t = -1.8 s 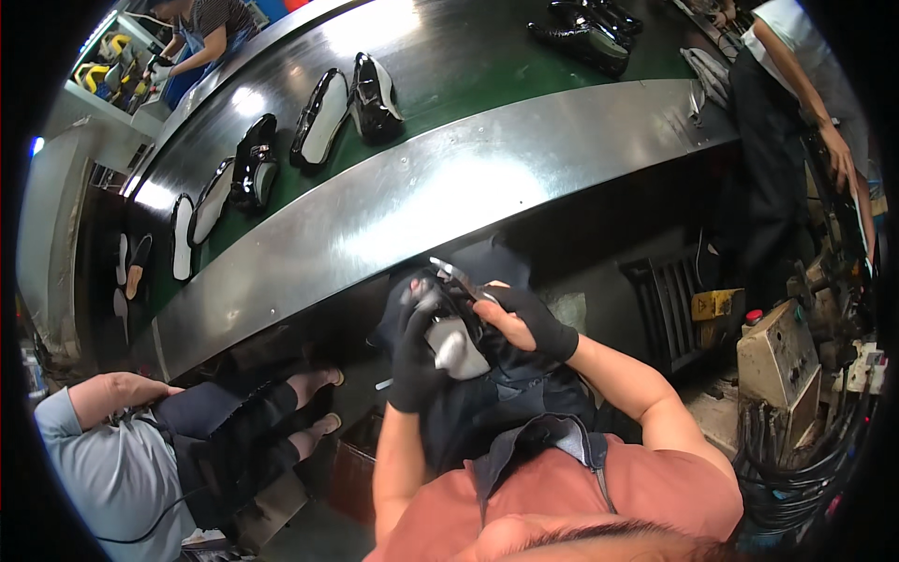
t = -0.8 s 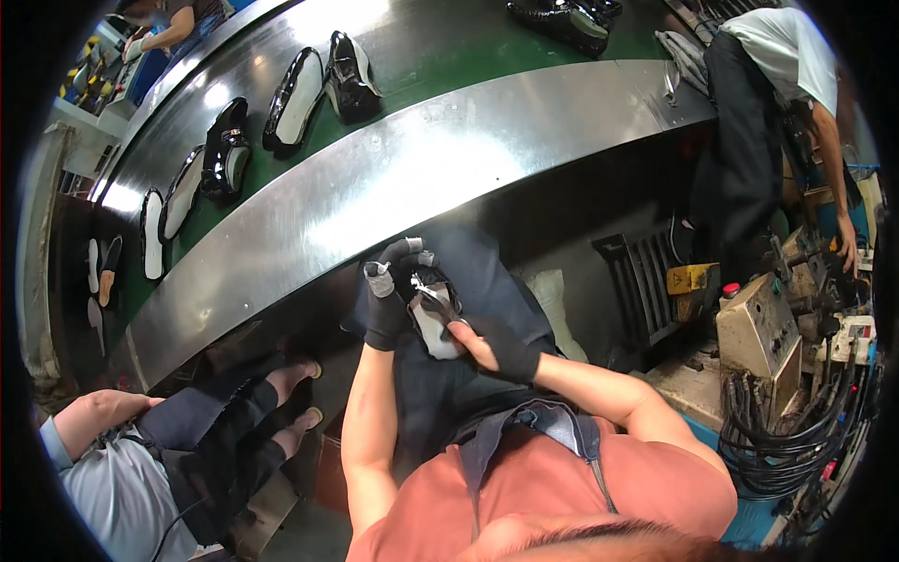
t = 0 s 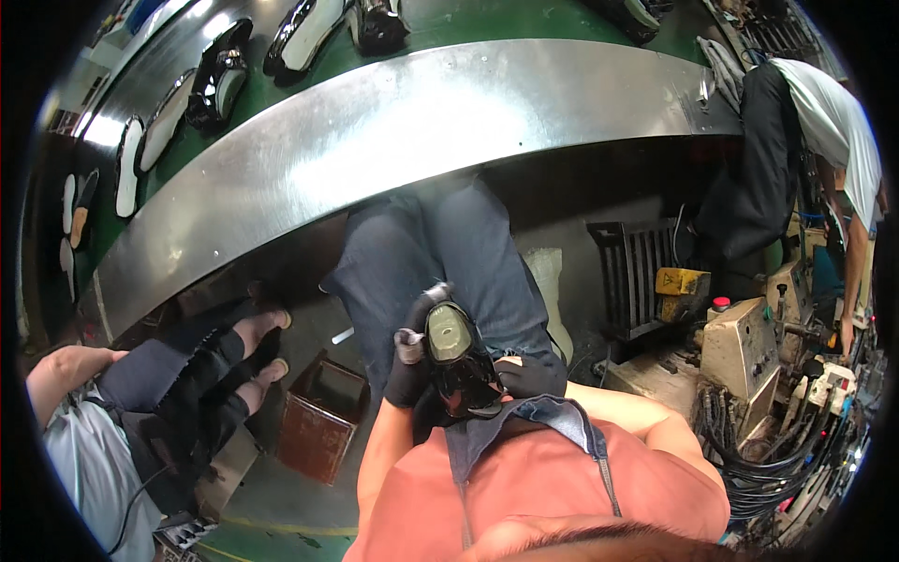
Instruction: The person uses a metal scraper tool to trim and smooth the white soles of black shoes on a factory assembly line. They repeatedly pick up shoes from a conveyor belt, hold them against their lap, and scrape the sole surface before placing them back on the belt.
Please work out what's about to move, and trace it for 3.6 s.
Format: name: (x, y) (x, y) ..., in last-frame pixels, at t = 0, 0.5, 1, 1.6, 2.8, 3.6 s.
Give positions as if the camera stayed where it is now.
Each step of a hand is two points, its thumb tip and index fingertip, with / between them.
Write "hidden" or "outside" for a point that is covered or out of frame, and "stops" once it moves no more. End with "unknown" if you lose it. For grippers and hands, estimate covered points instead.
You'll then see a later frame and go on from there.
metal pliers-like scraper tool: hidden hidden (472, 270) (472, 285) (454, 389) (511, 339)
black shoe with white sole: (458, 358) (457, 348) (443, 290) (450, 288) (453, 288) (466, 277)
left hand: (399, 328)/(443, 291) (412, 322)/(453, 290) (419, 291)/(413, 270) (431, 270)/(442, 258) (473, 344)/(451, 316) (458, 303)/(417, 266)
right hand: (499, 400)/(494, 383) (485, 388)/(483, 361) (480, 269)/(475, 299) (491, 294)/(510, 303) (483, 397)/(492, 375) (535, 359)/(542, 357)

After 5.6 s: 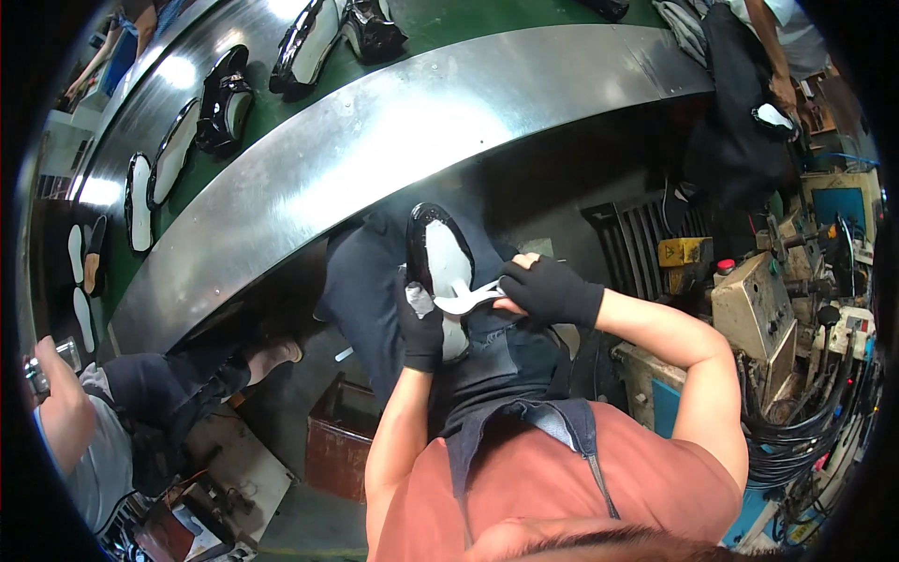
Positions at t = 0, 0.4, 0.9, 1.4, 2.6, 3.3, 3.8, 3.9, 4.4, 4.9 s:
metal pliers-like scraper tool: (475, 296) (429, 430) (445, 346) (491, 249) (499, 277) (507, 267) (457, 300) (443, 294) (425, 295) (435, 303)
black shoe with white sole: (444, 274) (441, 269) (449, 278) (442, 282) outside stops
black shoe with white sole: (308, 45) (308, 45) (308, 45) (308, 45) (325, 24) (364, 315) (415, 300) (421, 302) (409, 301) (405, 298)
left hand: (420, 285)/(412, 267) (444, 282)/(405, 265) (462, 313)/(434, 264) (466, 311)/(412, 260) (314, 62)/(288, 55) (349, 312)/(321, 268) (392, 213)/(428, 225) (372, 218)/(430, 229) (366, 237)/(416, 242) (376, 246)/(419, 253)
right hand: (498, 304)/(512, 285) (459, 434)/(468, 393) (475, 359)/(495, 331) (502, 269)/(515, 279) (510, 279)/(490, 311) (519, 265)/(497, 303) (474, 315)/(459, 334) (461, 295)/(441, 319) (434, 311)/(428, 316) (438, 329)/(435, 327)

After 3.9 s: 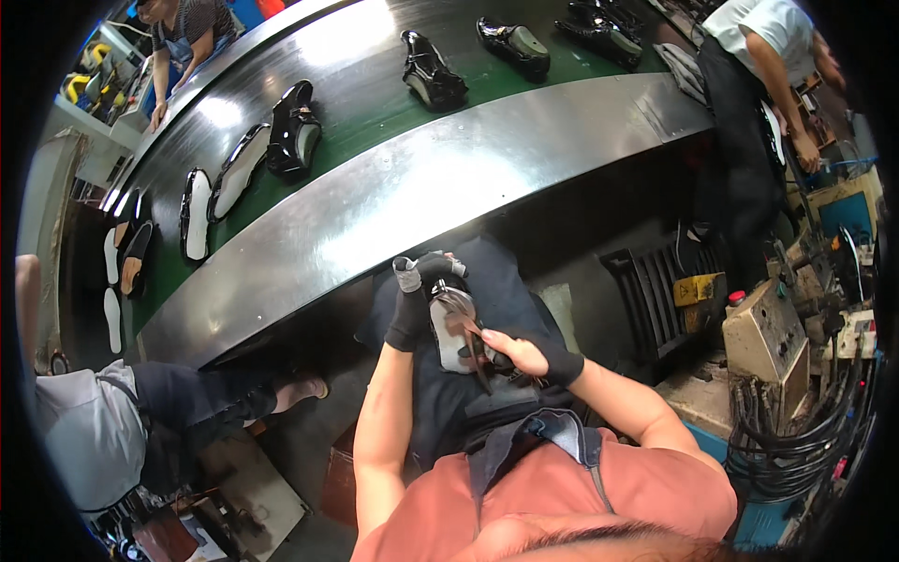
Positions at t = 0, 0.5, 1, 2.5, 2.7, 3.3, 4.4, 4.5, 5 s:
metal pliers-like scraper tool: (469, 332) (453, 334) (461, 342) (473, 330) (474, 323) (478, 347) (460, 426) (493, 364) (472, 434)
left hand: (410, 263)/(458, 275) (405, 279)/(446, 287) (413, 287)/(449, 295) (473, 350)/(435, 325) (431, 320)/(460, 311) (475, 367)/(429, 336) (479, 372)/(476, 356) (477, 387)/(473, 369) (486, 378)/(464, 362)
right hand: (485, 332)/(467, 355) (461, 348)/(455, 354) (464, 364)/(462, 363) (491, 332)/(511, 326) (489, 331)/(510, 318) (494, 357)/(515, 352) (479, 425)/(482, 403) (505, 369)/(524, 362) (493, 434)/(504, 407)

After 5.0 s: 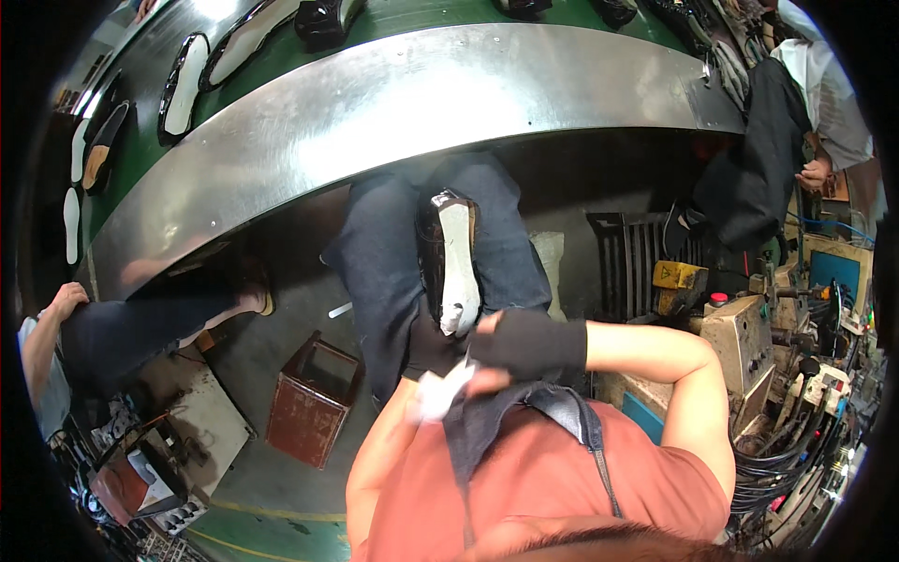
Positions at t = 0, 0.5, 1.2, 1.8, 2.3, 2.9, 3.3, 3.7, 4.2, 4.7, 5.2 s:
metal pliers-like scraper tool: (449, 386) (524, 317) (483, 303) (498, 295) (493, 283) (475, 280) (494, 267) (457, 285) (507, 300) (510, 269) (510, 271)
black shoe with white sole: (452, 263) (423, 302) (467, 249) (440, 239) (444, 253) (446, 251) (451, 245) (440, 250) (452, 253) (441, 256) outside
left hand: (465, 319)/(444, 296) (391, 345)/(369, 306) (476, 313)/(433, 276) (450, 264)/(409, 237) (403, 244)/(440, 248) (414, 252)/(434, 241) (443, 245)/(424, 224) (408, 249)/(428, 227) (440, 241)/(438, 237) (461, 283)/(426, 231) (499, 131)/(495, 102)
right hand: (475, 391)/(489, 360) (543, 330)/(554, 325) (499, 313)/(521, 305) (520, 302)/(539, 292) (510, 294)/(523, 301) (491, 299)/(510, 303) (517, 282)/(534, 279) (481, 334)/(504, 306) (528, 322)/(533, 324) (523, 285)/(508, 306) (518, 281)/(498, 297)

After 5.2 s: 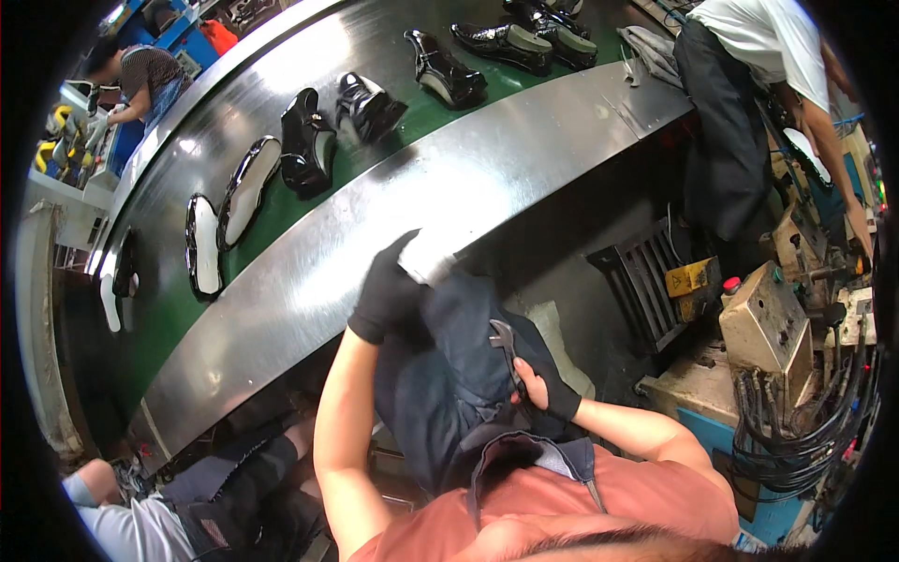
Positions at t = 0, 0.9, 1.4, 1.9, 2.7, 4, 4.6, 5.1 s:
metal pliers-like scraper tool: (508, 354) (510, 357) (517, 349) (514, 350) (455, 375) (450, 368) (456, 388) (461, 404)
black shoe with white sole: (308, 143) (333, 121) (337, 167) (370, 384) (429, 376) (425, 378) (444, 417) (436, 387)
left hand: (436, 261)/(427, 234) (336, 148)/(310, 129) (326, 218)/(313, 200) (335, 394)/(312, 353) (377, 334)/(420, 321) (363, 341)/(410, 325) (385, 412)/(413, 376) (379, 375)/(420, 356)
right hand: (517, 361)/(506, 379) (518, 362)/(505, 385) (527, 346)/(506, 355) (522, 353)/(510, 354) (457, 358)/(461, 394) (460, 370)/(463, 398) (491, 445)/(490, 438) (480, 428)/(489, 428)

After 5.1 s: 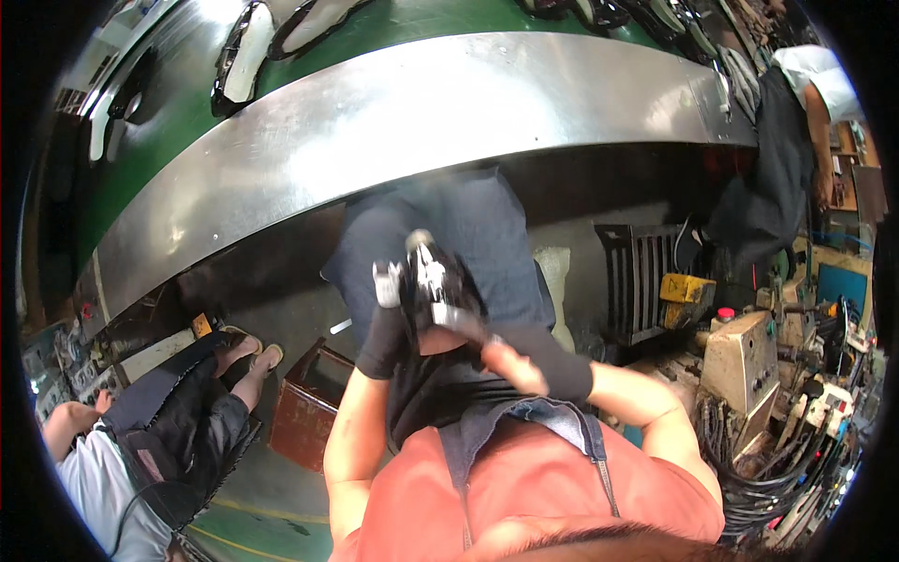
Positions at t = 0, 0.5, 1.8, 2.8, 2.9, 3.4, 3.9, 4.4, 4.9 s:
metal pliers-like scraper tool: (466, 326) (490, 279) (496, 315) (453, 376) (485, 332) (502, 347) (489, 318) (483, 301) (455, 368)
black shoe with white sole: (441, 298) (456, 288) (457, 289) (460, 284) (458, 285) (472, 271) (475, 267) (452, 260) (449, 268)
left hand: (376, 265)/(427, 257) (459, 305)/(425, 270) (429, 315)/(457, 311) (479, 341)/(450, 308) (476, 351)/(443, 309) (470, 296)/(435, 257) (474, 332)/(433, 287) (445, 287)/(416, 257) (389, 269)/(440, 254)
right hand: (485, 361)/(487, 363) (497, 293)/(512, 299) (513, 328)/(531, 344) (482, 378)/(495, 354) (504, 344)/(519, 329) (528, 372)/(536, 369) (506, 329)/(527, 327) (509, 313)/(515, 305) (488, 374)/(499, 355)

